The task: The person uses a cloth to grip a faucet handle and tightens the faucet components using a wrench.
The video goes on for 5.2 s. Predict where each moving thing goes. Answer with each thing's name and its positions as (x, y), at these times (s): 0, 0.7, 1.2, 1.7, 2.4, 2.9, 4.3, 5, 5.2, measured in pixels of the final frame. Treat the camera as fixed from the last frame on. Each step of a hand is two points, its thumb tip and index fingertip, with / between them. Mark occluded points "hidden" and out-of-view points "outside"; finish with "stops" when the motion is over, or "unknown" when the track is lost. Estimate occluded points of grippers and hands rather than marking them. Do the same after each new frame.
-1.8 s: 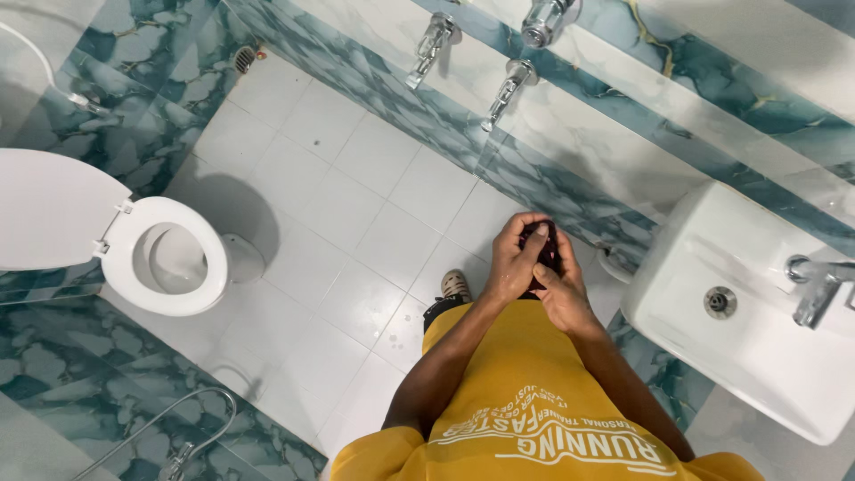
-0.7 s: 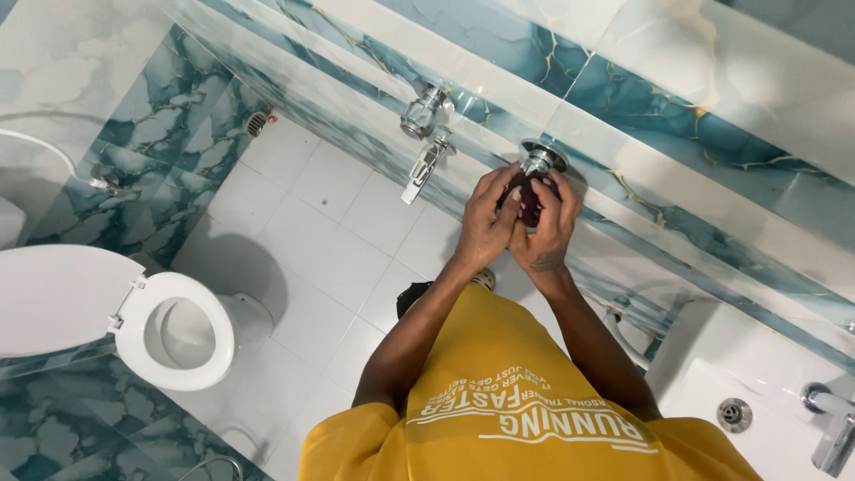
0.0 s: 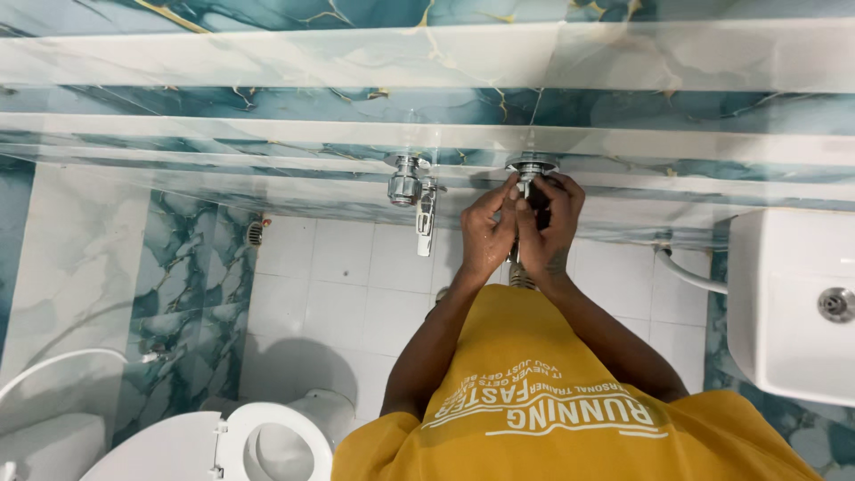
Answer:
dark maroon patterned cloth: (537, 200) (534, 190) (531, 185) (540, 186) (543, 196) (504, 172) (530, 180) (516, 223) (512, 228)
left hand: (514, 195)/(516, 175) (507, 201)/(508, 180) (504, 202)/(510, 187) (501, 203)/(488, 178) (499, 205)/(491, 174) (503, 206)/(502, 178) (502, 201)/(500, 172) (499, 202)/(495, 172) (497, 201)/(492, 171)
right hand: (524, 204)/(539, 181) (537, 184)/(548, 175) (517, 190)/(530, 177) (528, 183)/(551, 178) (532, 191)/(540, 192) (502, 201)/(493, 181) (533, 192)/(529, 180) (529, 206)/(529, 186) (519, 205)/(518, 190)

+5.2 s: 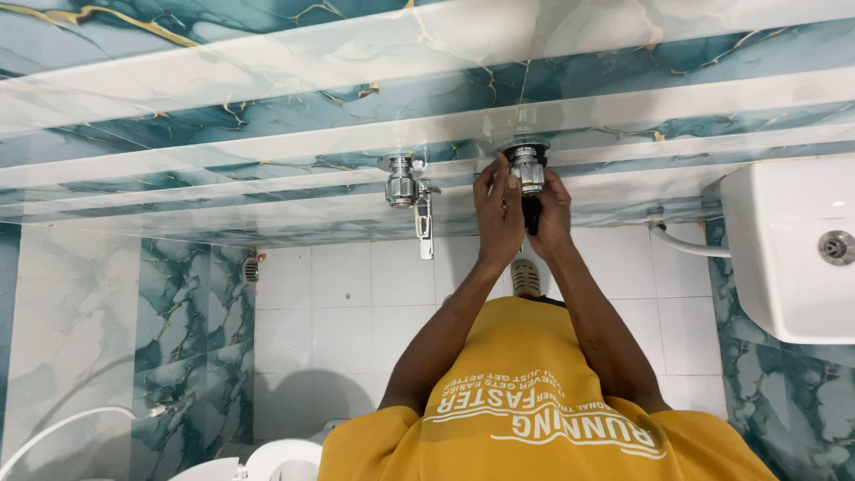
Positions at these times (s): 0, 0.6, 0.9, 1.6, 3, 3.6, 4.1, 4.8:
dark maroon patterned cloth: (532, 211) (509, 189) (514, 191) (530, 150) (504, 188) (513, 206) (519, 208) (544, 184)
left hand: (513, 183)/(504, 154) (507, 192)/(479, 168) (507, 191)/(500, 168) (527, 182)/(547, 148) (494, 188)/(501, 164) (505, 199)/(499, 166) (510, 184)/(505, 164) (545, 198)/(522, 156)
right hand: (535, 187)/(532, 172) (533, 200)/(513, 178) (534, 215)/(518, 184) (533, 201)/(528, 163) (553, 167)/(527, 167) (528, 195)/(523, 170) (523, 184)/(530, 171) (547, 179)/(554, 170)

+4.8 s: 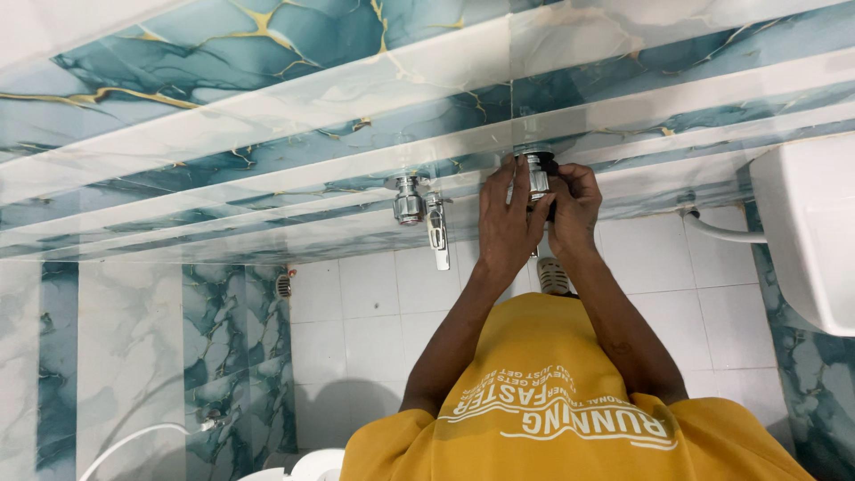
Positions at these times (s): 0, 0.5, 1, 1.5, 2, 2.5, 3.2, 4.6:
dark maroon patterned cloth: (550, 184) (564, 172) (538, 164) (553, 194) (574, 174) (550, 174) (549, 179) (549, 185)
right hand: (553, 180)/(559, 170) (555, 167)/(571, 158) (548, 173)/(537, 162) (558, 199)/(544, 185) (593, 176)/(592, 154) (574, 181)/(560, 164) (557, 190)/(539, 165) (559, 183)/(541, 166)

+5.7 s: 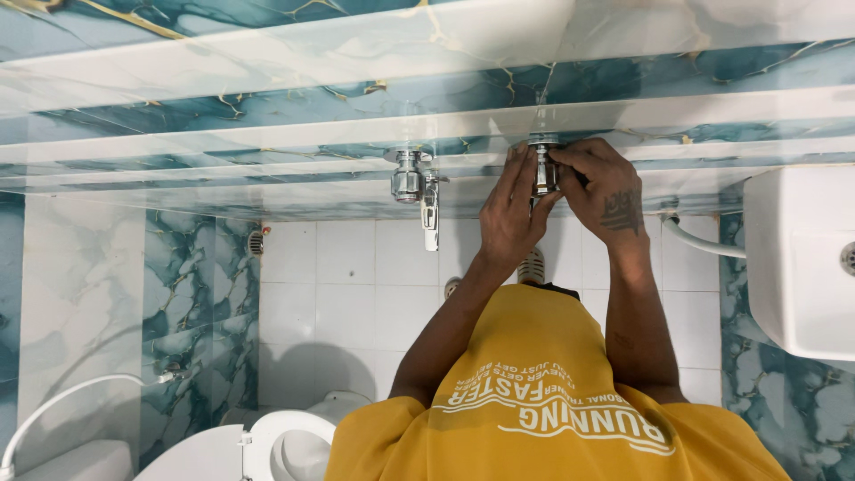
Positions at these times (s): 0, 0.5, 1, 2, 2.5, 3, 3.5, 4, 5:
dark maroon patterned cloth: (562, 171) (576, 179) (585, 175) (582, 198) (572, 220) (568, 176) (577, 168) (567, 172) (503, 180)
left hand: (559, 192)/(533, 153) (561, 189)/(530, 149) (560, 188)/(535, 148) (531, 186)/(529, 176) (569, 191)/(576, 179) (533, 151)/(530, 141) (516, 151)/(515, 145) (517, 158)/(516, 154) (530, 157)/(535, 148)
right hand: (565, 168)/(556, 152) (568, 176)/(574, 148) (612, 156)/(610, 152) (608, 196)/(612, 171) (552, 206)/(562, 205) (587, 179)/(564, 154) (561, 154)/(569, 156) (561, 164)/(564, 164) (479, 191)/(473, 195)

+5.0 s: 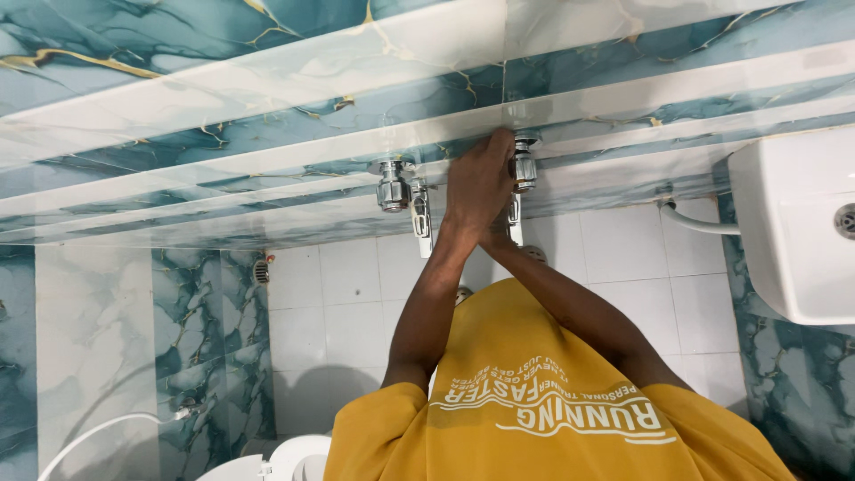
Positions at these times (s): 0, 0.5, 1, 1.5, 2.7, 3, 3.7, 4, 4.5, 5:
dark maroon patterned cloth: (482, 181) (451, 188) (470, 186) (518, 190) (576, 191) (554, 216) (529, 189) (527, 206) (515, 209) (528, 195)
left hand: (503, 156)/(506, 147) (523, 152)/(526, 145) (535, 149)/(538, 148) (475, 136)/(476, 126) (533, 140)/(538, 159) (529, 148)/(539, 164) (519, 203)/(520, 199) (516, 206)/(510, 198) (509, 210)/(504, 183) (514, 206)/(510, 179)
right hand: (464, 195)/(459, 199) (461, 171)/(450, 181) (478, 180)/(476, 175) (520, 155)/(503, 141) (581, 146)/(574, 159) (560, 183)/(553, 197) (531, 200)/(549, 180) (532, 212)/(532, 195) (517, 204)/(513, 189) (527, 207)/(529, 192)

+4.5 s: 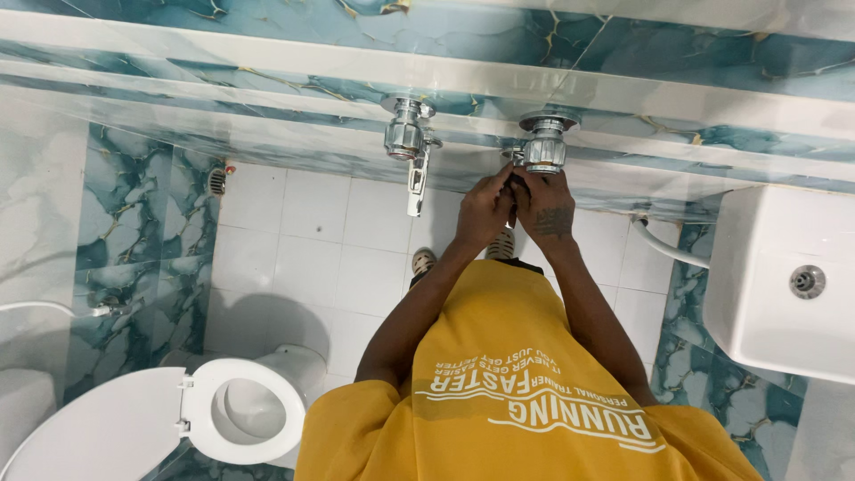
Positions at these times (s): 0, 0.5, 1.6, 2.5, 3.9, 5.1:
dark maroon patterned cloth: (514, 191) (532, 180) (527, 164) (523, 192) (518, 207) (502, 214)
left hand: (507, 190)/(511, 161) (514, 188)/(517, 158) (524, 183)/(509, 142) (512, 187)/(505, 173) (507, 188)/(511, 208) (496, 195)/(510, 204)
right hand: (517, 186)/(518, 170) (528, 192)/(535, 176) (537, 172)/(541, 162) (534, 174)/(511, 170) (515, 215)/(514, 198) (513, 213)/(512, 197)

